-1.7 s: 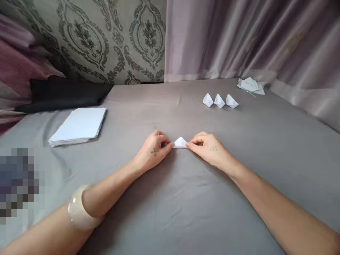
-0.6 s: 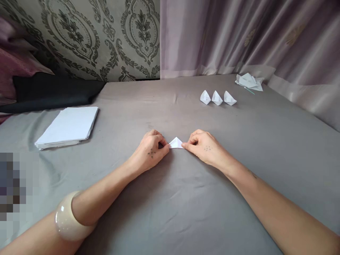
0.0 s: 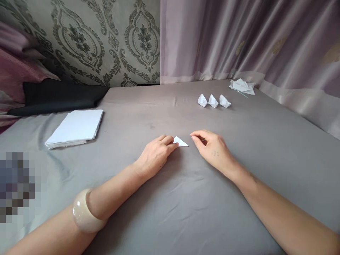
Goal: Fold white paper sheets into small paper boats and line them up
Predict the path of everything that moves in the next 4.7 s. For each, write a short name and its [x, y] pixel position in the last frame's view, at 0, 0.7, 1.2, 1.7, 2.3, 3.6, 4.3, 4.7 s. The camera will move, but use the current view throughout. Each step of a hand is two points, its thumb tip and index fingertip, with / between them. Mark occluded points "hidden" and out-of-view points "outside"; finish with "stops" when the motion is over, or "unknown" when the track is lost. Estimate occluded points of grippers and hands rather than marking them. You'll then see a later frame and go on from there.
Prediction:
white folded paper boat: [179, 142] [175, 142] [175, 141] [178, 144] [179, 138] [185, 150] [181, 143] [180, 148]
left hand: [170, 148]/[179, 147] [160, 148]/[166, 151] [173, 145]/[171, 145] [176, 146]/[173, 145] [181, 139]/[178, 142] [182, 146]/[181, 152] [183, 147]/[178, 134] [183, 143]/[183, 148]
right hand: [195, 137]/[190, 138] [178, 155]/[174, 147] [176, 145]/[178, 149] [177, 145]/[178, 148] [192, 133]/[191, 133] [190, 146]/[186, 150] [187, 144]/[183, 139] [184, 146]/[182, 149]

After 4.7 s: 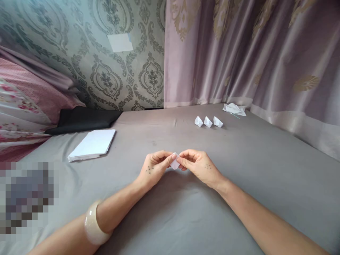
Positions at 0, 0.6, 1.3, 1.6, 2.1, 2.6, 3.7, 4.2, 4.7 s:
white folded paper boat: [175, 161] [180, 156] [174, 162] [173, 162] [174, 164] [174, 168] [173, 168] [173, 166] [176, 164]
left hand: [177, 156]/[178, 161] [180, 163]/[183, 155] [177, 161]/[179, 162] [174, 161]/[176, 162] [172, 163]/[175, 164] [167, 167]/[175, 166] [170, 167]/[172, 170] [171, 170]/[172, 170] [172, 169]/[177, 169]
right hand: [177, 159]/[177, 162] [182, 154]/[182, 153] [177, 161]/[175, 161] [177, 159]/[174, 161] [178, 160]/[175, 164] [183, 164]/[178, 164] [177, 167]/[175, 171] [178, 166]/[178, 172] [182, 164]/[184, 172]

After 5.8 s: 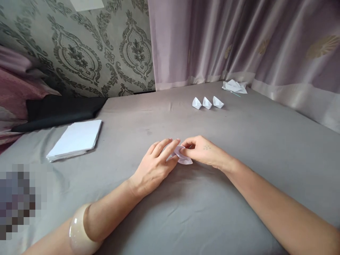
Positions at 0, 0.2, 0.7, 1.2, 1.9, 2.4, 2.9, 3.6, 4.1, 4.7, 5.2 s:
white folded paper boat: [182, 155] [184, 157] [177, 148] [174, 154] [176, 156] [173, 151] [174, 149] [173, 152] [173, 149] [173, 151] [173, 148]
left hand: [173, 158]/[178, 157] [173, 158]/[179, 156] [172, 147]/[171, 141] [170, 148]/[175, 148] [169, 151]/[174, 151] [171, 152]/[170, 148] [175, 150]/[178, 146] [170, 154]/[175, 149] [173, 152]/[171, 144] [172, 149]/[174, 152] [171, 154]/[174, 154]
right hand: [181, 151]/[182, 155] [183, 153]/[184, 159] [176, 142]/[174, 146] [174, 148]/[173, 151] [176, 149]/[175, 146] [180, 153]/[173, 154] [174, 148]/[172, 153] [177, 151]/[175, 157] [178, 151]/[177, 157] [176, 149]/[173, 153] [173, 148]/[173, 152]

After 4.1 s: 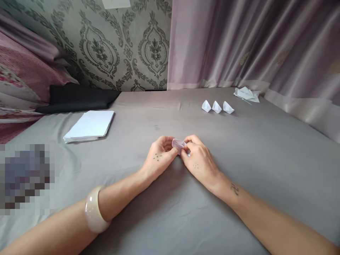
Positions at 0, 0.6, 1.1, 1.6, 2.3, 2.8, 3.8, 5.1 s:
white folded paper boat: [180, 146] [179, 148] [180, 145] [178, 145] [174, 143] [172, 143] [198, 105] [196, 105]
left hand: [180, 148]/[179, 141] [179, 145]/[181, 149] [177, 150]/[180, 151] [174, 152]/[170, 155] [173, 144]/[176, 141] [170, 143]/[172, 142] [173, 137]/[171, 140] [102, 131]/[102, 133]
right hand: [184, 149]/[183, 155] [182, 146]/[179, 150] [180, 145]/[179, 149] [179, 150]/[177, 147] [182, 142]/[180, 141] [179, 152]/[174, 153] [200, 109]/[197, 108] [192, 132]/[188, 132]

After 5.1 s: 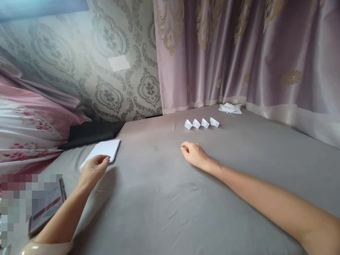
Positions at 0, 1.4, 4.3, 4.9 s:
white paper sheet: hidden [104, 151] [104, 147] [169, 159]
left hand: [110, 157]/[110, 160] [98, 152]/[100, 151] [108, 146]/[103, 149] [174, 158]/[174, 157]
right hand: [184, 148]/[181, 148] [176, 169]/[173, 171] [176, 167]/[172, 169] [183, 163]/[179, 164]

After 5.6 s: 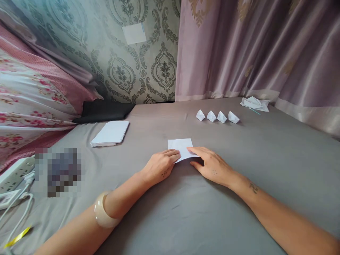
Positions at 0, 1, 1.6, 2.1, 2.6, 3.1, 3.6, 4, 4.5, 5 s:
white paper sheet: [181, 149] [181, 148] [181, 149] [181, 149] [182, 148] [181, 147] [181, 147] [182, 147] [181, 141] [189, 141]
left hand: [174, 161]/[182, 159] [176, 153]/[174, 160] [173, 147]/[169, 156] [173, 147]/[169, 156] [172, 148]/[173, 147] [180, 166]/[180, 155] [172, 165]/[171, 160] [188, 156]/[187, 153] [179, 150]/[187, 148] [178, 152]/[187, 145]
right hand: [195, 161]/[186, 150] [191, 150]/[191, 159] [191, 147]/[195, 154] [191, 147]/[195, 154] [194, 148]/[200, 152] [185, 163]/[180, 152] [195, 160]/[192, 156] [200, 150]/[197, 154] [199, 150]/[192, 137] [198, 150]/[188, 149]

